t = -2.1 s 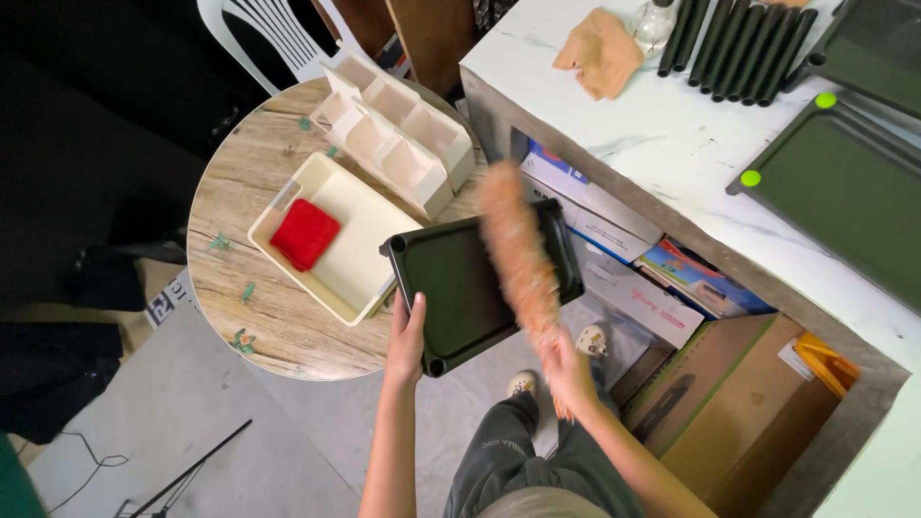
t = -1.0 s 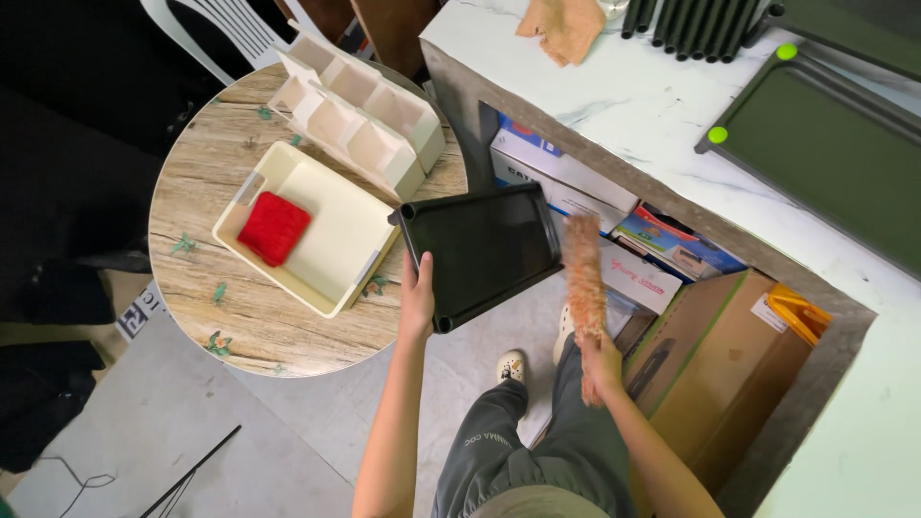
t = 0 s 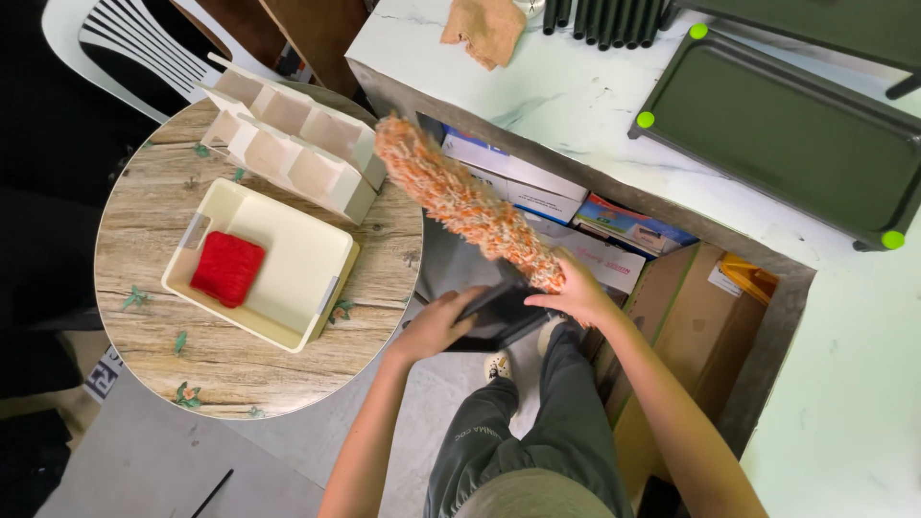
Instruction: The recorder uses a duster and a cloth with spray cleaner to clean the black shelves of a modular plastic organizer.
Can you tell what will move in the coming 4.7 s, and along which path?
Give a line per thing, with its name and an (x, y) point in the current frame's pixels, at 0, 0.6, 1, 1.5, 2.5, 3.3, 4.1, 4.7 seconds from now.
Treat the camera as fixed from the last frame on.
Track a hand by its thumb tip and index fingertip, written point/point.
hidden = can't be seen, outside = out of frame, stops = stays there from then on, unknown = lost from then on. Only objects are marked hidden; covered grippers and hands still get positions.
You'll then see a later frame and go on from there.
orange fluffy duster: (482, 216) (471, 218) (452, 299) (452, 289) (496, 260) (488, 274) (548, 249) (544, 267)
black shelf tray: (468, 281) (463, 269) (491, 273) (489, 260) (444, 268) (446, 260) (444, 276) (432, 271)
left hand: (471, 324)/(485, 287) (450, 292)/(481, 304) (426, 303)/(420, 286) (399, 290)/(400, 278) (370, 283)/(385, 276) (347, 274)/(369, 259) (347, 305)/(375, 293) (354, 315)/(373, 315)
right hand: (530, 294)/(543, 249) (518, 313)/(529, 273) (515, 356)/(517, 339) (523, 337)/(520, 314) (530, 331)/(534, 326) (544, 325)/(546, 325) (548, 301)/(552, 317) (560, 302)/(560, 318)

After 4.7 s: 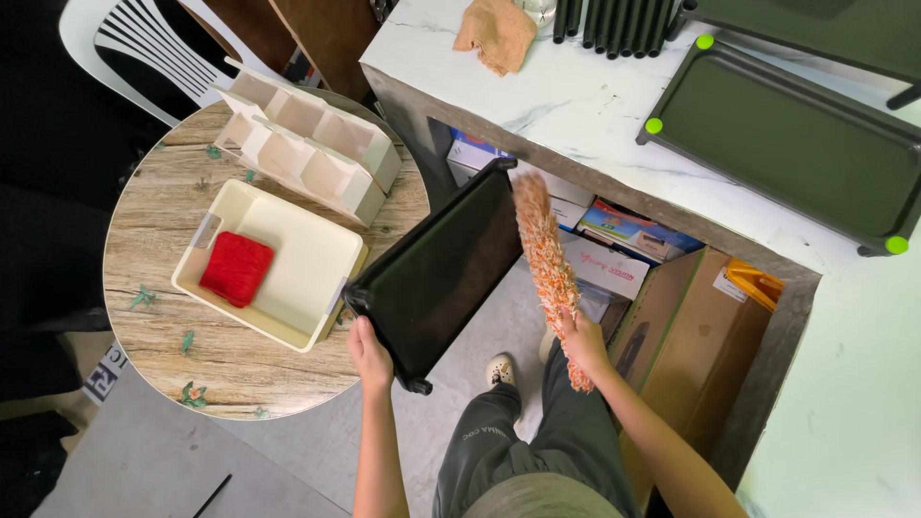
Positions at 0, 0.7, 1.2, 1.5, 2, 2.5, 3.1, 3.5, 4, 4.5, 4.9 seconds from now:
orange fluffy duster: (550, 273) (586, 268) (501, 283) (506, 287) (539, 311) (560, 258) (548, 165) (541, 98) (533, 97) stops
black shelf tray: (439, 276) (441, 276) (463, 290) (469, 279) (469, 279) (454, 297) (396, 240) (388, 201) (629, 125) (825, 167) (848, 135)
left hand: (362, 319)/(380, 319) (366, 309)/(378, 303) (384, 277)/(392, 265) (374, 267)/(390, 277) (373, 258)/(395, 259) (339, 288)/(360, 280) (331, 289)/(311, 277) (363, 288)/(344, 291) (522, 261)/(500, 253) (731, 170)/(724, 154) (679, 101)/(721, 64)
right hand: (566, 309)/(566, 325) (618, 286)/(632, 292) (581, 291)/(559, 275) (582, 275)/(558, 263) (612, 302)/(578, 299) (627, 289)/(606, 270) (604, 236)/(604, 218) (584, 147)/(582, 124) (670, 89)/(652, 90) outside outside

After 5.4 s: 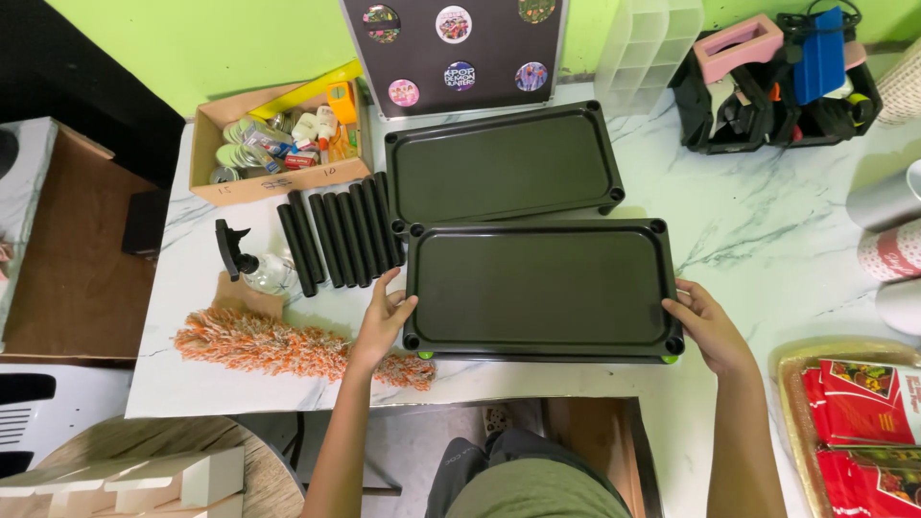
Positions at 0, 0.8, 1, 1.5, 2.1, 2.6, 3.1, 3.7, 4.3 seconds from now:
orange fluffy duster: (299, 351) (299, 351) (299, 351) (299, 351) (299, 351) (299, 351) (266, 362) outside outside
black shelf tray: (540, 288) (396, 379) stops
black shelf tray with legs: (502, 165) (502, 165) (492, 165) (491, 163) (397, 252) (255, 493) outside outside outside
left hand: (410, 298)/(399, 271) (400, 261)/(393, 247) (405, 223)/(396, 208) (390, 200)/(376, 185) (283, 330)/(297, 317) outside outside outside outside
right hand: (670, 303)/(666, 282) (635, 232)/(644, 212) (590, 188)/(594, 171) (598, 163)/(605, 153) (540, 215)/(541, 187) (372, 336)/(357, 332) (343, 398)/(319, 368) outside outside

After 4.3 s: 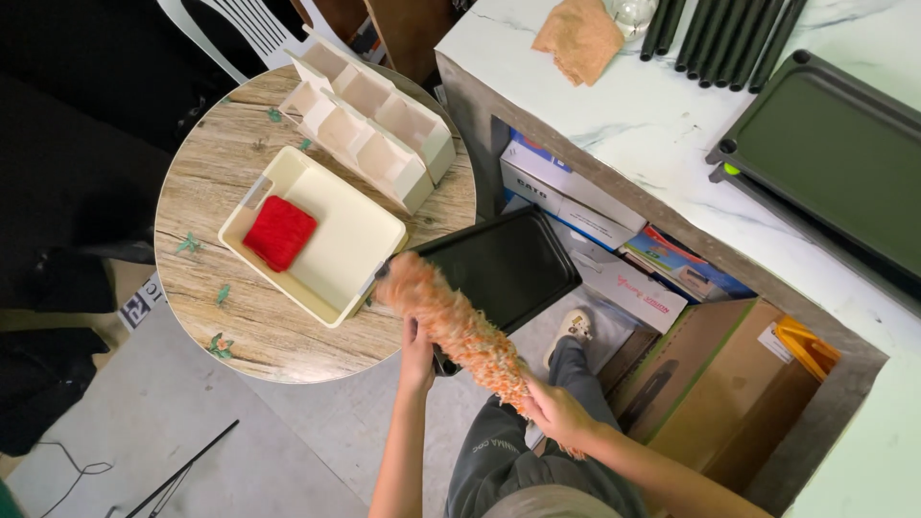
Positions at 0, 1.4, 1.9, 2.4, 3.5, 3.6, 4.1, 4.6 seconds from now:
orange fluffy duster: (472, 342) (481, 245) (524, 288) (564, 291) (541, 295) (499, 350) (537, 299) (550, 264)
black shelf tray with legs: (489, 281) (504, 290) (497, 289) (501, 288) (507, 283) (503, 275) (477, 270) (468, 291)
left hand: (431, 318)/(430, 304) (474, 304)/(483, 304) (428, 315)/(428, 303) (435, 310)/(439, 297) (419, 294)/(419, 289) (415, 293)/(415, 287) (390, 308)/(392, 301) (387, 328)/(396, 312)
right hand: (524, 400)/(519, 366) (521, 329)/(529, 283) (539, 338)/(538, 319) (564, 316)/(566, 320) (563, 342)/(565, 344) (554, 362)/(556, 357) (576, 352)/(576, 340) (554, 309)/(562, 303)

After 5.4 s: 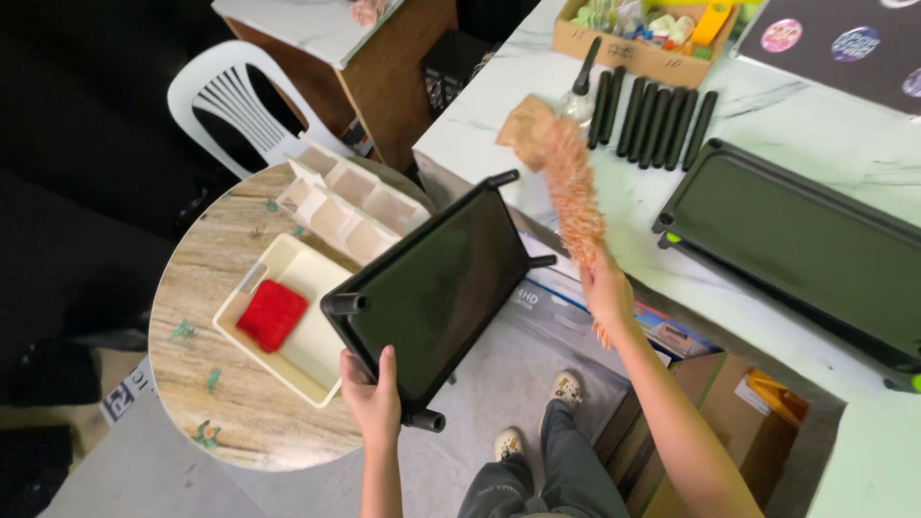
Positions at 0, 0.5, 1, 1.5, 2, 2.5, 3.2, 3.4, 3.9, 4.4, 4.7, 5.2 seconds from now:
orange fluffy duster: (578, 216) (585, 214) (570, 185) (570, 185) (570, 185) (570, 185) (523, 190) (450, 186) (341, 312) (325, 286) (328, 295) (328, 295)
black shelf tray with legs: (435, 295) (465, 241) (731, 263) (831, 271) (809, 255) (820, 266) stops
left hand: (390, 349)/(378, 347) (417, 339)/(381, 325) (673, 286)/(653, 269) (726, 196)/(743, 199) (688, 181)/(701, 159) (660, 184)/(655, 173) (533, 236)/(512, 221) (499, 242)/(467, 222) (375, 334)/(353, 334) (368, 336)/(358, 323) (372, 308)/(370, 297) (492, 264)/(497, 251)
right hand: (583, 263)/(593, 242) (578, 213)/(585, 199) outside/(865, 205) outside outside (830, 273)/(842, 231) (572, 274)/(566, 254) (526, 278)/(520, 261) (382, 351)/(367, 313) (377, 330)/(361, 300) (377, 316)/(363, 282) (504, 265)/(511, 231)

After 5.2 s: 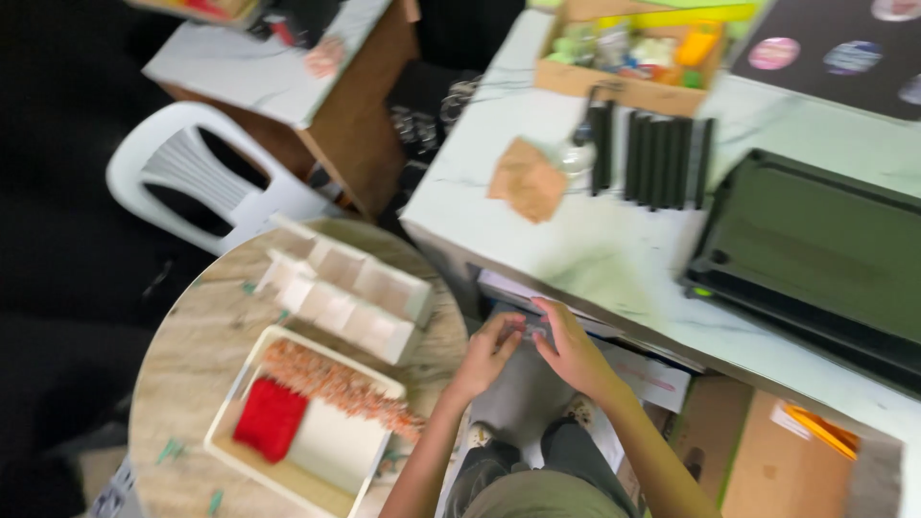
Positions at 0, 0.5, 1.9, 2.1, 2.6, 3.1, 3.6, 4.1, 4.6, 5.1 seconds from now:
black shelf tray with legs: (820, 252) (820, 252) (820, 252) (820, 252) outside outside (827, 217) (640, 286) (658, 257) (672, 238)
black shelf tray with green caps: (792, 348) (792, 348) outside outside stops
left hand: (517, 335)/(519, 319) (704, 311)/(679, 248) (837, 305)/(854, 271) (826, 303)/(831, 268) (895, 282)/(882, 249) (902, 266)/(892, 252) (684, 254)/(689, 250) (522, 329)/(525, 316) (533, 258)/(535, 256) (518, 226)/(522, 219)
right hand: (533, 338)/(535, 301) (824, 324)/(836, 295) (912, 378)/(918, 374) (910, 376)/outside outside outside (853, 290)/(875, 264) (718, 307)/(691, 311) (701, 300)/(671, 303) (614, 263)/(596, 278)

